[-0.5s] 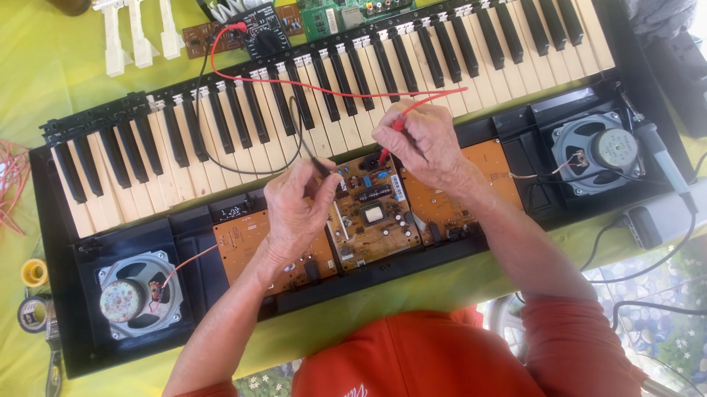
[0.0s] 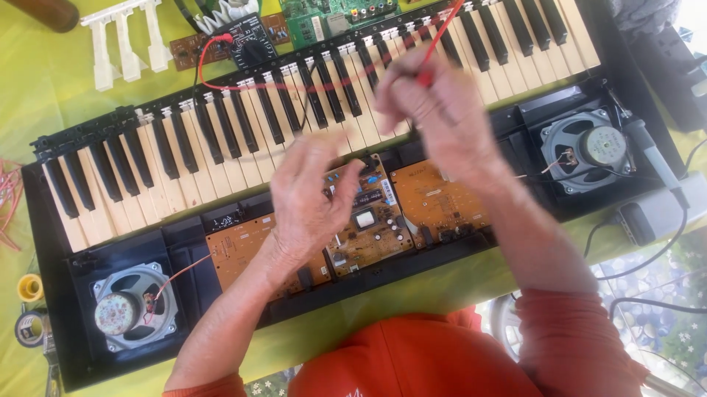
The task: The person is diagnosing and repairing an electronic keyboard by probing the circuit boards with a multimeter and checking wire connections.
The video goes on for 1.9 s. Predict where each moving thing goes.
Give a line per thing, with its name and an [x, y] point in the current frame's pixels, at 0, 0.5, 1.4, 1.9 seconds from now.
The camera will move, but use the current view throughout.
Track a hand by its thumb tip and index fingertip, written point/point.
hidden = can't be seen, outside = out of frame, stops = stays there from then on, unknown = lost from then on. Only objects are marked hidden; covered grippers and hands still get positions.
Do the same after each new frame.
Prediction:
red multimeter probe with lead: [426, 75] [457, 18] [369, 7] [217, 6]
black multimeter probe with lead: [440, 108] [471, 78] [383, 18] hidden
left hand: [357, 153]/[344, 132] [363, 124]/[367, 138] [293, 40]/[302, 44] [223, 22]/[241, 50]
right hand: [391, 90]/[379, 98] [441, 90]/[452, 94] unknown

